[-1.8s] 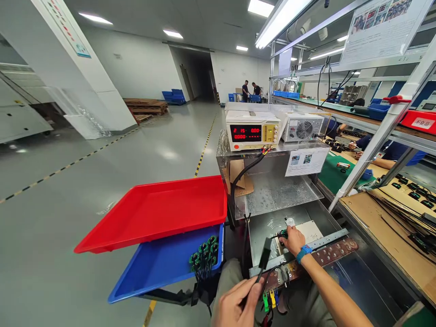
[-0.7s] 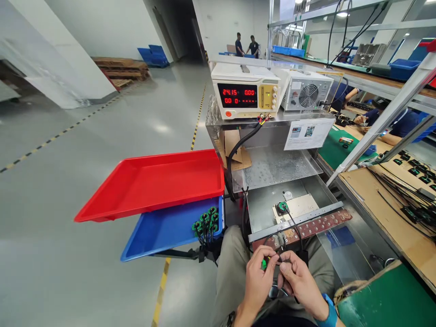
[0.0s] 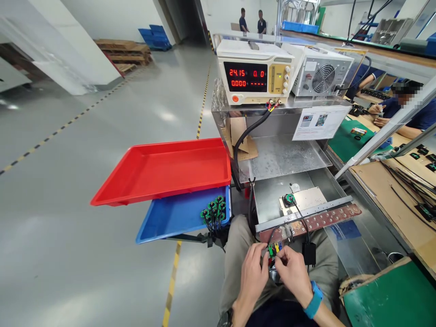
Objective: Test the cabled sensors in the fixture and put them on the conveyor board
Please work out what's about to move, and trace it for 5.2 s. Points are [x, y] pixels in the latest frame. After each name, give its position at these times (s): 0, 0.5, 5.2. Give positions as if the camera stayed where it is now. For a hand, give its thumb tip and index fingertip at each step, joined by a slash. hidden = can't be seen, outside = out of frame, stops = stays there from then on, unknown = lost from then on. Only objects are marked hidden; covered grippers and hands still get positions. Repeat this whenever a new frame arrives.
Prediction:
left hand: [266, 253]/[267, 247] [264, 259]/[273, 250] [398, 296]/[435, 326]
right hand: [277, 257]/[279, 265] [276, 256]/[275, 259] [397, 226]/[401, 208]

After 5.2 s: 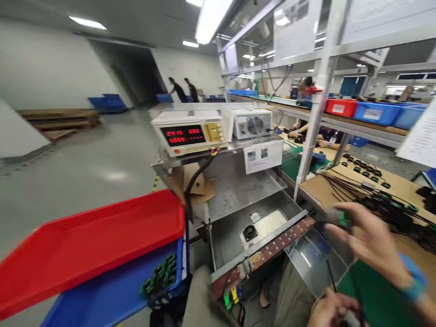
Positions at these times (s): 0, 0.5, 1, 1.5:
cabled sensor with green head and black box: [339, 221] [217, 286] [223, 274] [261, 263]
right hand: [308, 224]/[309, 208] [247, 237]/[247, 232] [231, 241]/[232, 244] [227, 289]/[239, 304]

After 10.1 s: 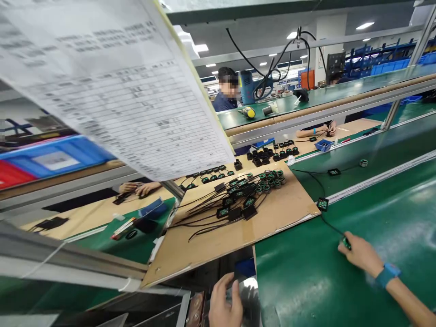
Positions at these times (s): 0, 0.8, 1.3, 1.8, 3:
right hand: [343, 248]/[343, 244] outside outside outside unknown

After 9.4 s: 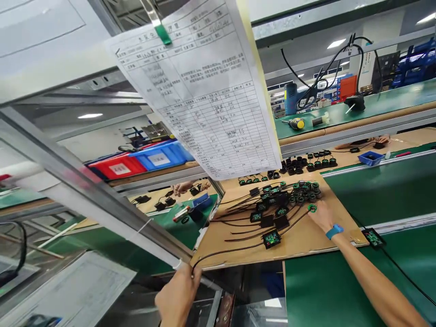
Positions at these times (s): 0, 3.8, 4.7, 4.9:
right hand: [311, 209]/[315, 209] outside unknown

